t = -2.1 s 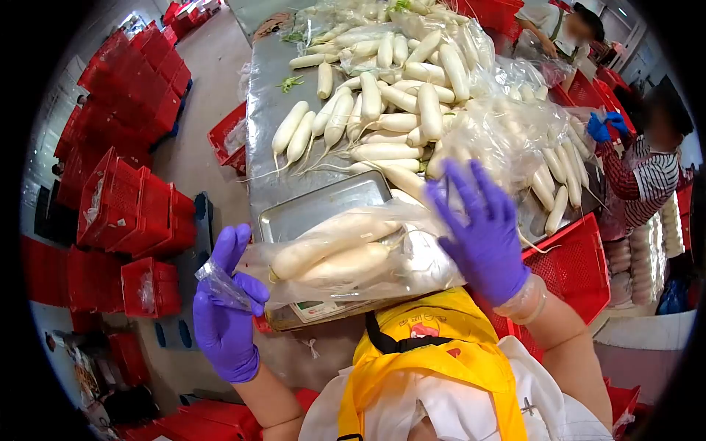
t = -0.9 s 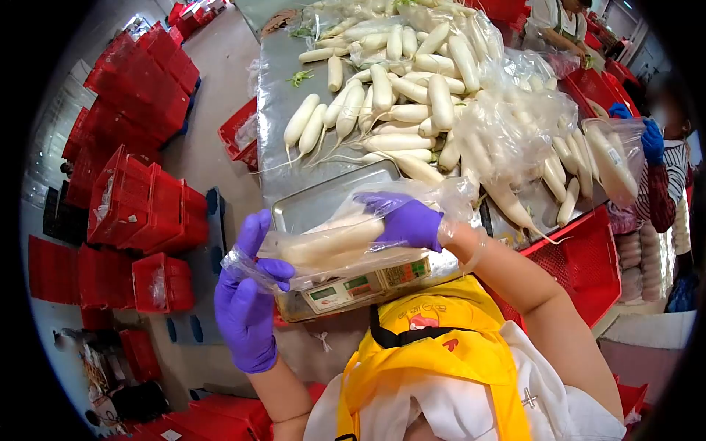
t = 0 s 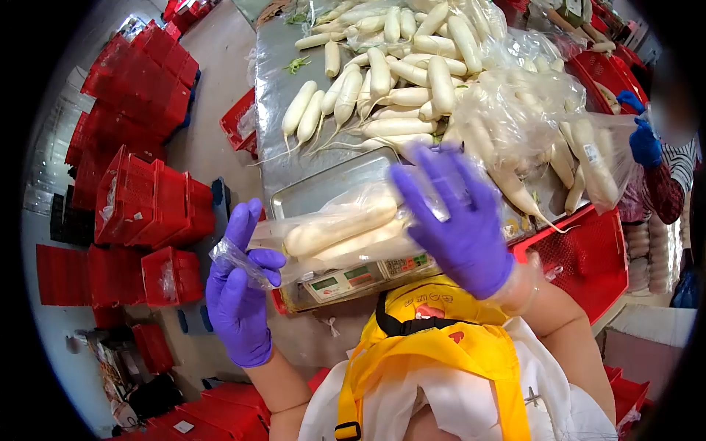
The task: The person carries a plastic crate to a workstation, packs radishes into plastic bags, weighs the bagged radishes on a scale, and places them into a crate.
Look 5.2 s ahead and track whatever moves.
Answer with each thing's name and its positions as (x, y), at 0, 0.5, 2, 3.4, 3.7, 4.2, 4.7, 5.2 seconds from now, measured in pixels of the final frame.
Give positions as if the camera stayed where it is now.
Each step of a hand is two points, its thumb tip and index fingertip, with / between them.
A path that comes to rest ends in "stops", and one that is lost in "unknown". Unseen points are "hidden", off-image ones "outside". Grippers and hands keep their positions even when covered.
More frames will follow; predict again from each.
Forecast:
clear plastic bag of radishes: (342, 232) (324, 252) (327, 216) (321, 239) (337, 217) (309, 235) (309, 235) (380, 241)
left hand: (239, 269)/(241, 214) (249, 245)/(243, 181) (267, 191)/(262, 180) (303, 208)/(305, 196) (285, 183)/(287, 172) (247, 256)/(248, 237) (296, 363)/(301, 355) (360, 311)/(337, 281)
right hand: (423, 227)/(407, 169) (341, 158)/(317, 171) (349, 271)/(342, 253) (298, 209)/(283, 199) (360, 268)/(366, 261) (347, 280)/(345, 192) (321, 244)/(297, 195) (450, 183)/(439, 186)

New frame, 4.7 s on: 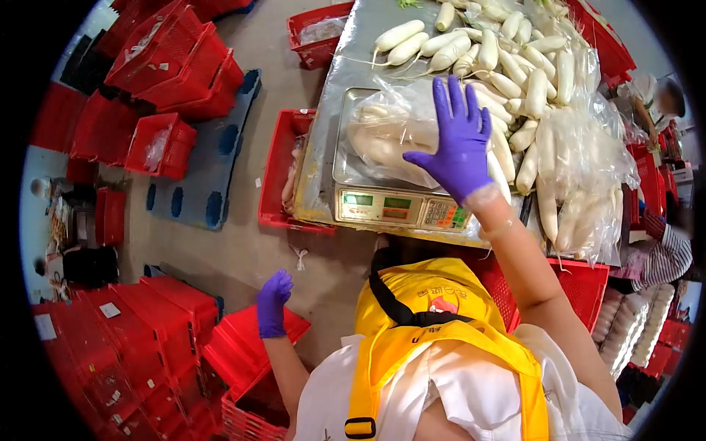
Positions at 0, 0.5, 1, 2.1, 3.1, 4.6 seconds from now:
clear plastic bag of radishes: (395, 135) (524, 165) (594, 293) (403, 156) (411, 149) (537, 288)
left hand: (275, 278)/(283, 271) (424, 236)/(410, 195) (566, 328)/(571, 284) (291, 327)/(296, 317) (316, 299)/(323, 290) (503, 283)/(499, 271)
right hand: (415, 149)/(436, 85) (577, 157)/(569, 154) (598, 284)/(601, 268) (415, 156)/(425, 111) (401, 123)/(408, 122) (539, 290)/(542, 287)

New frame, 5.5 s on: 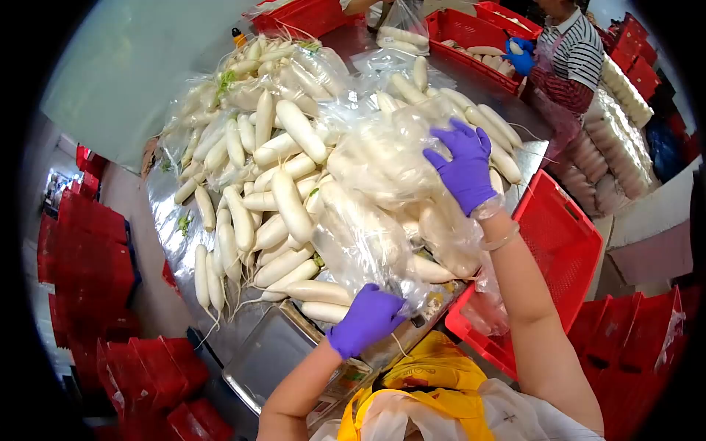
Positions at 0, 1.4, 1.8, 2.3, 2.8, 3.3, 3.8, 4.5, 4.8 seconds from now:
clear plastic bag of radishes: (388, 157) (250, 191) (250, 365) (265, 378) (286, 358) (287, 381) (278, 371) (291, 362) (294, 355)
left hand: (401, 323)/(400, 302) (62, 235)/(70, 235) (172, 420)/(174, 410) outside/(262, 430) outside/(225, 433) outside outside (275, 338)/(267, 321) (288, 308)/(281, 295)
right hand: (430, 156)/(444, 121) (408, 160)/(402, 124) (231, 369)/(232, 362) outside/(303, 438) outside/(257, 440) (296, 359)/(258, 350) (305, 369)/(291, 356) (498, 170)/(492, 154) (476, 153)/(484, 136)

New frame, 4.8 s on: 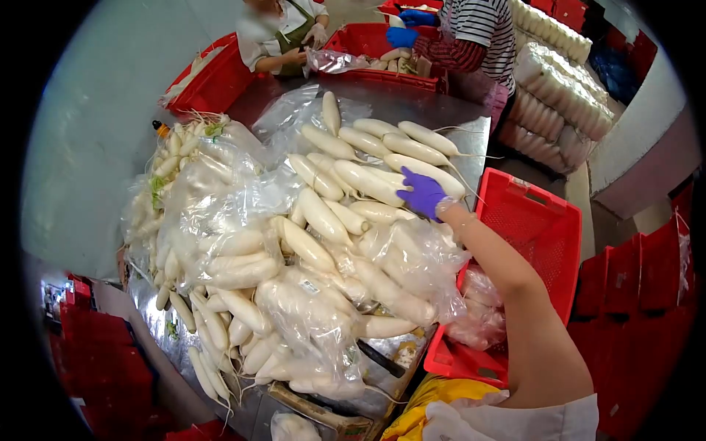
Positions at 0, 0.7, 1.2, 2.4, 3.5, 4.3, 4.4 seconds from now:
clear plastic bag of radishes: (293, 429) (289, 421) (282, 412) (274, 430) outside outside outside
white radish: (371, 183) (371, 183) (355, 176) (304, 87) outside outside outside
left hand: (256, 411)/(248, 400) (252, 404)/(247, 395) (245, 401)/(240, 393) outside/(240, 438) unknown
right hand: (398, 194)/(405, 167) (407, 128)/(412, 109) (334, 168)/(340, 142) (312, 81)/(294, 85) outside outside outside

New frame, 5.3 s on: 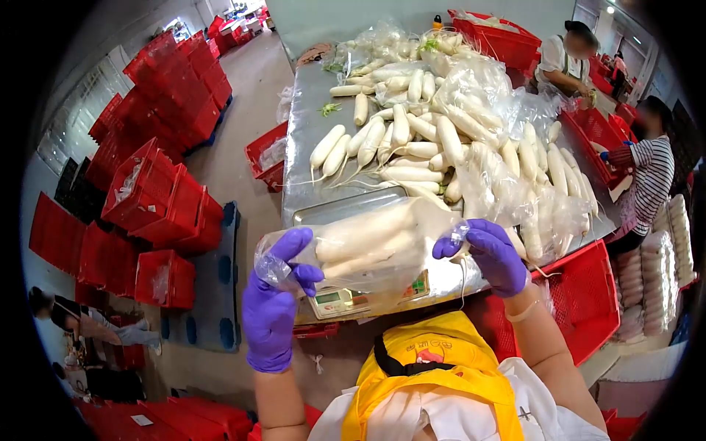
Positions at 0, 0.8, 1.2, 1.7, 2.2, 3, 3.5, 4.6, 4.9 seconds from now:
clear plastic bag of radishes: (364, 245) (364, 218) (359, 211) (366, 222) (363, 228) (366, 235) (503, 289) (559, 296) (562, 297)
left hand: (291, 298)/(293, 237) (367, 195)/(366, 181) (310, 187)/(306, 178) (316, 203)/(323, 199) (328, 195)/(333, 178) (311, 200)/(315, 179) (569, 201)/(558, 153) (501, 240)/(489, 230) (503, 246)/(499, 237)
right hand: (466, 239)/(446, 237) (356, 182)/(343, 157) (397, 220)/(396, 227) (404, 229)/(410, 225) (367, 205)/(352, 188) (379, 268)/(386, 247) (501, 239)/(504, 234) (569, 290)/(566, 295) (557, 301)/(567, 295)

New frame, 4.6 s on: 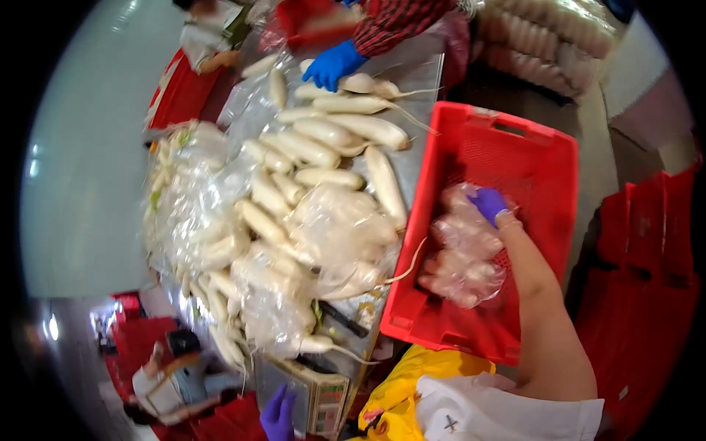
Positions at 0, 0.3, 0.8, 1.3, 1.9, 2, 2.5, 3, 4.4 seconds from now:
clear plastic bag of radishes: (344, 229) (344, 229) (344, 229) (337, 225) (330, 236) (321, 242) (275, 339) (262, 411) (264, 419)
left hand: (288, 400)/(283, 389) (296, 396)/(293, 383) (283, 395)/(283, 384) (294, 401)/(293, 390) (296, 405)/(296, 393) (302, 408)/(302, 398) (294, 432)/(287, 419) (248, 433)/(229, 432) outside
right hand: (469, 198)/(475, 199) (468, 226)/(475, 199) (329, 269)/(314, 193) (294, 260)/(268, 217) (277, 198)/(281, 217) (259, 204)/(267, 227) (146, 349)/(150, 352) (197, 431)/(211, 435) (261, 440)/(261, 435)

